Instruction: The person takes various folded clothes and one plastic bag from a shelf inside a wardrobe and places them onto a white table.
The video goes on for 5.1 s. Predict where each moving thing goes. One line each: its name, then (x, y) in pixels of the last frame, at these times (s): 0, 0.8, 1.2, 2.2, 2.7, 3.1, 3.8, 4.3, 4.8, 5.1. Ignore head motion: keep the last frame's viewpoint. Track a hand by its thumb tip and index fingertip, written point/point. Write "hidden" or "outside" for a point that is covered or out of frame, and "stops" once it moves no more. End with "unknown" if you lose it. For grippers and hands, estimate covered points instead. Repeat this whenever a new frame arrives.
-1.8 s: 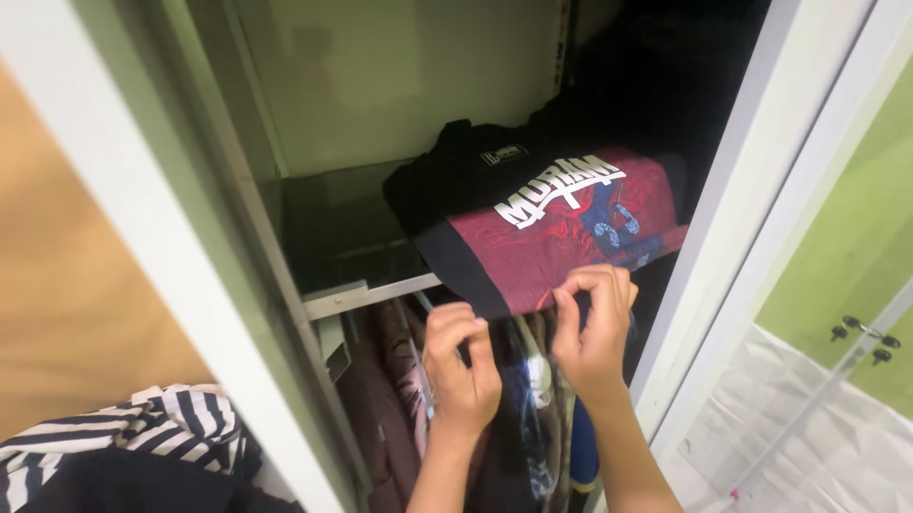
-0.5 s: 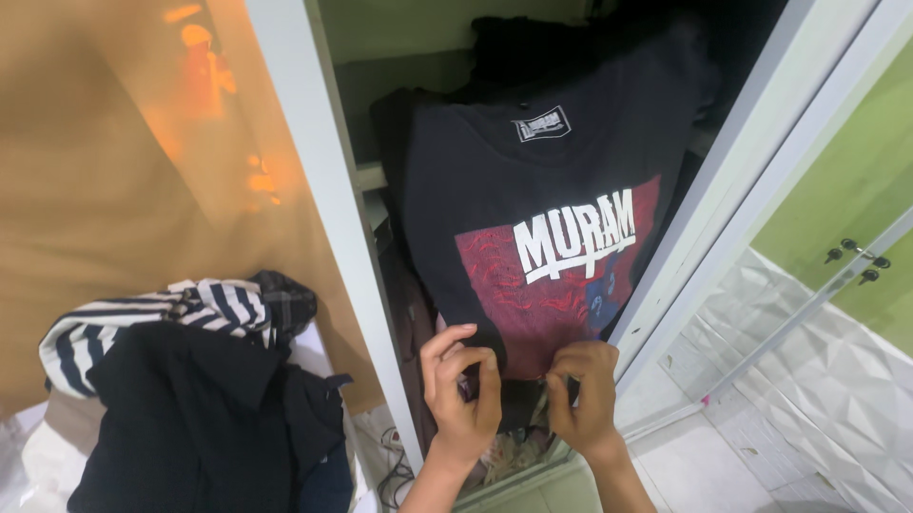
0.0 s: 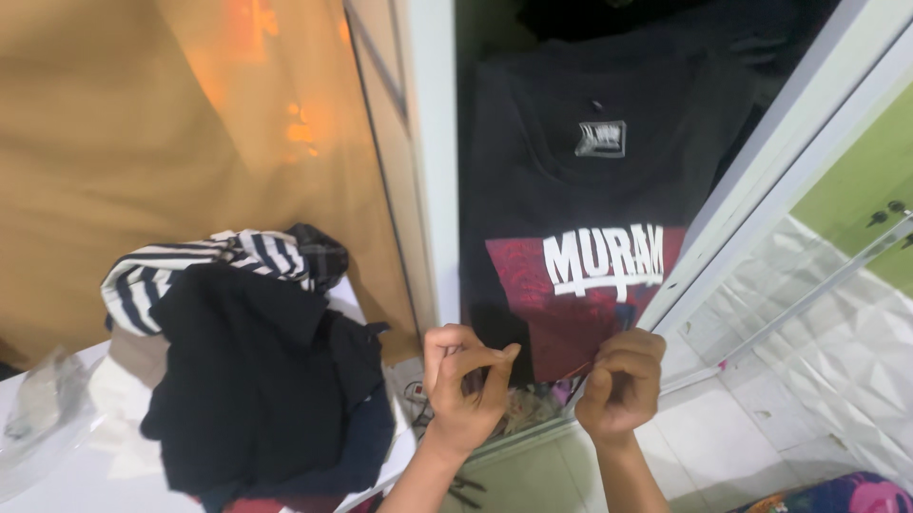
black MURAM t-shirt with red print: (585, 235) (343, 440) (340, 415) (254, 347) (282, 344) (274, 327) (266, 314) stops
left hand: (515, 346)/(493, 349) (289, 400)/(271, 404) (305, 417)/(305, 389) (172, 308)/(167, 306) (208, 321)/(207, 325) (251, 332)/(227, 312) (297, 325)/(261, 298) (425, 329)/(401, 298) (549, 356)/(557, 344) (644, 269)/(645, 232)
right hand: (594, 365)/(604, 360) (408, 378)/(416, 382) (347, 336)/(360, 339) (219, 243)/(226, 241) (283, 325)/(283, 292) (295, 318)/(297, 287) (331, 343)/(328, 314) (470, 340)/(481, 330) (603, 250)/(604, 240) (701, 179)/(699, 167)

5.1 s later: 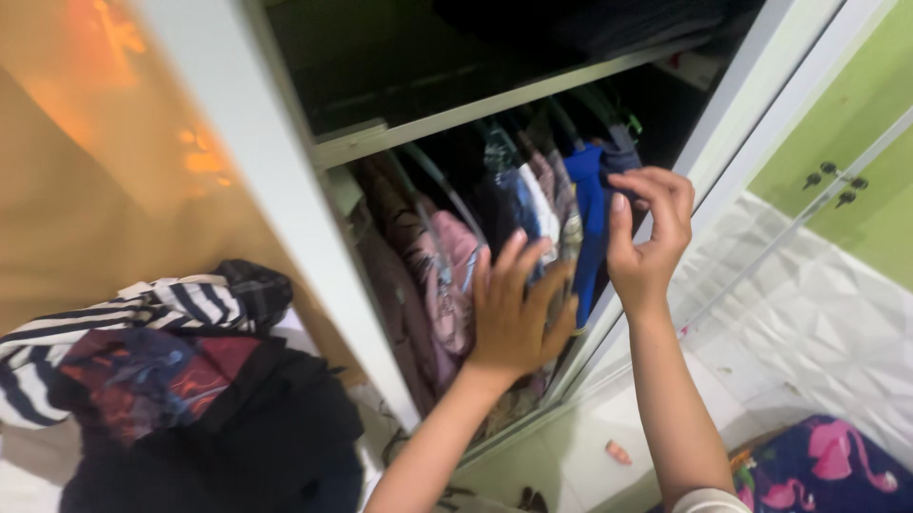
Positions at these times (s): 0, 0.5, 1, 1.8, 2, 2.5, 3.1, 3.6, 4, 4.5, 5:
black House of Smith t-shirt: (599, 21) (599, 21) outside outside (644, 6) (602, 74) (534, 205) (484, 410) (483, 404) (358, 498) (130, 511)
left hand: (571, 298)/(567, 262) (625, 57)/(613, 19) (615, 30)/(595, 4) (602, 70)/(602, 53) (596, 123)/(597, 108) (552, 225)/(553, 211) (482, 343)/(494, 327) (454, 376)/(457, 362) (437, 413)/(444, 402) (288, 440)/(294, 430) outside
right hand: (619, 195)/(615, 182) (668, 44)/(673, 13) outside (711, 17)/(707, 28) (691, 73)/(686, 78) (637, 175)/(634, 172) (541, 311)/(517, 288) (544, 341)/(538, 330) (516, 357)/(502, 347) (420, 375)/(414, 364) (222, 363)/(224, 353)

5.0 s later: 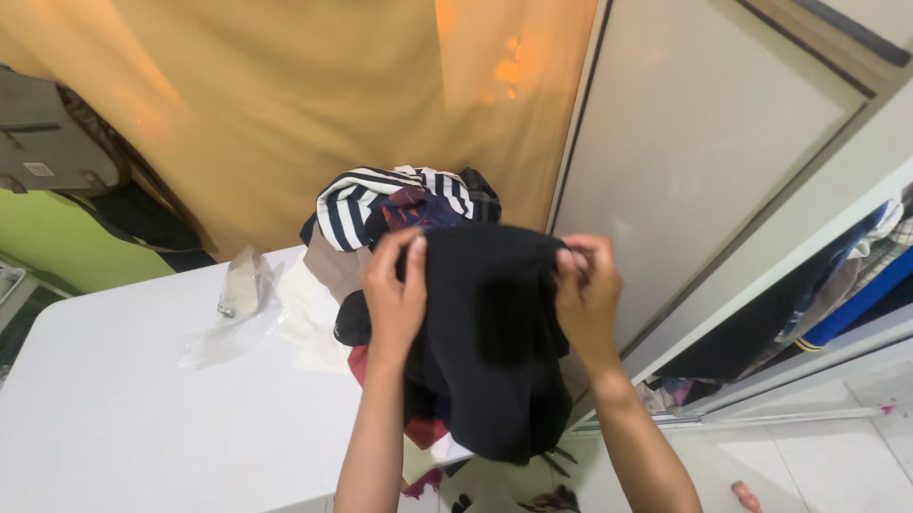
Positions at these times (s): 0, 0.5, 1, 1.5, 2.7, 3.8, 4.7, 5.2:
black House of Smith t-shirt: (492, 335) (458, 331) (465, 318) (462, 316) (436, 284) stops
left hand: (418, 239)/(417, 233) (416, 258)/(401, 230) (461, 303)/(441, 275) (468, 304)/(445, 272) (816, 384)/(843, 369) outside outside outside
right hand: (564, 251)/(568, 244) (435, 289)/(442, 240) (444, 300)/(453, 258) (480, 308)/(480, 277) outside outside outside outside

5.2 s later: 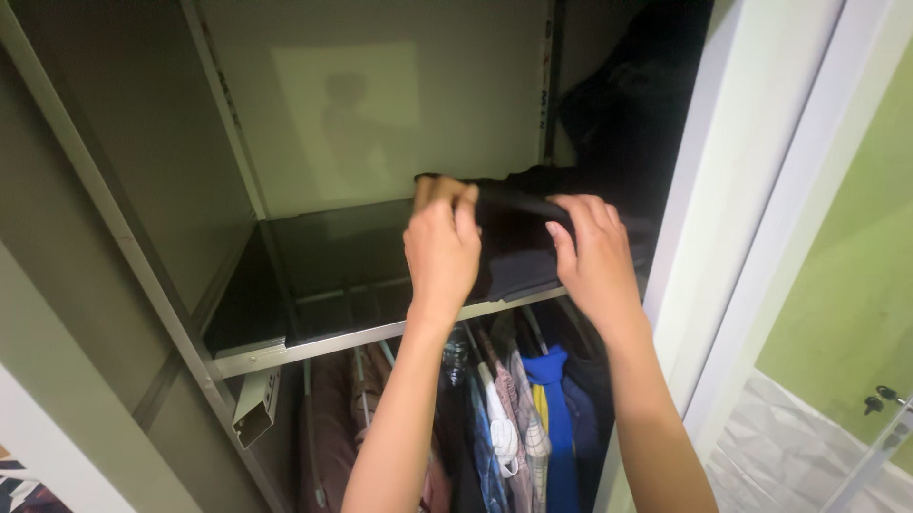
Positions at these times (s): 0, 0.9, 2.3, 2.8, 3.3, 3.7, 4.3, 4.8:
plain black t-shirt: (521, 221) (487, 309) (399, 399) (385, 452) outside outside outside outside
left hand: (467, 192)/(468, 195) (391, 419)/(390, 418) outside outside outside outside outside outside
right hand: (553, 226)/(556, 201) (523, 357)/(532, 342) (444, 511)/(422, 484) outside outside outside outside outside

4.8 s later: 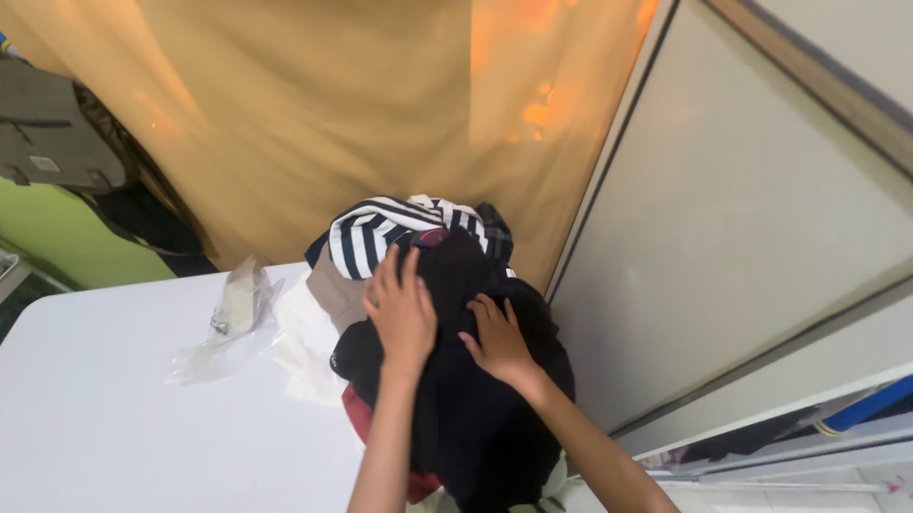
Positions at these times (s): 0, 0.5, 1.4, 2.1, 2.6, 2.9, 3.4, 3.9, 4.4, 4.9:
plain black t-shirt: (478, 370) (459, 363) (666, 308) stops
left hand: (421, 284)/(414, 252) (435, 313)/(430, 279) (489, 335)/(476, 299) (762, 463)/(792, 463) outside outside outside outside outside outside
right hand: (463, 331)/(472, 303) (469, 334)/(476, 303) (551, 378)/(548, 367) outside outside outside outside outside outside outside

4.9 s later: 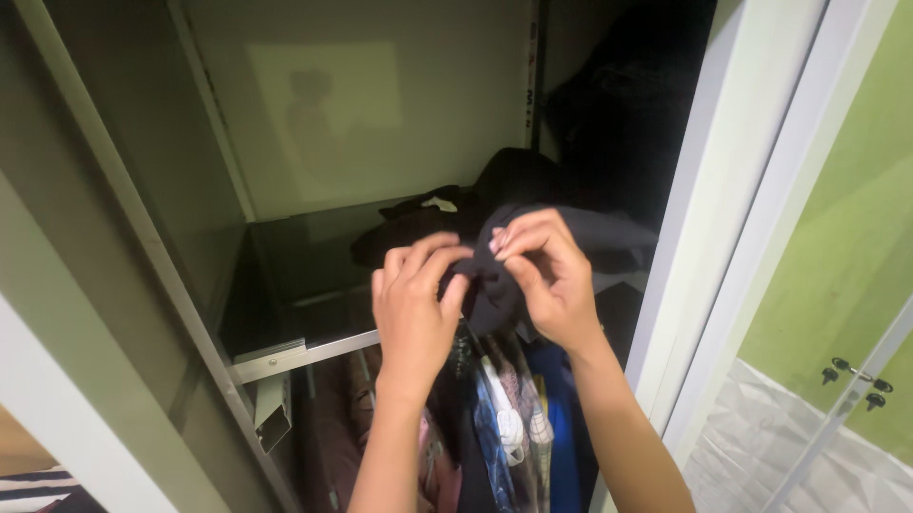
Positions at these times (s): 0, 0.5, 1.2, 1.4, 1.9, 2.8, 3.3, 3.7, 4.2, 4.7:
plain black t-shirt: (499, 249) (439, 290) (414, 326) (411, 357) (423, 362) (384, 465) outside outside outside outside
left hand: (467, 276)/(462, 247) (341, 355)/(321, 345) (298, 479)/(286, 478) (319, 508)/outside outside outside outside outside outside outside
right hand: (507, 252)/(507, 252) (507, 322)/(526, 298) (487, 306)/(492, 267) (495, 295)/(504, 246) (538, 319)/(546, 280) (472, 446)/(437, 421) outside/(464, 495) outside/(499, 500) outside outside

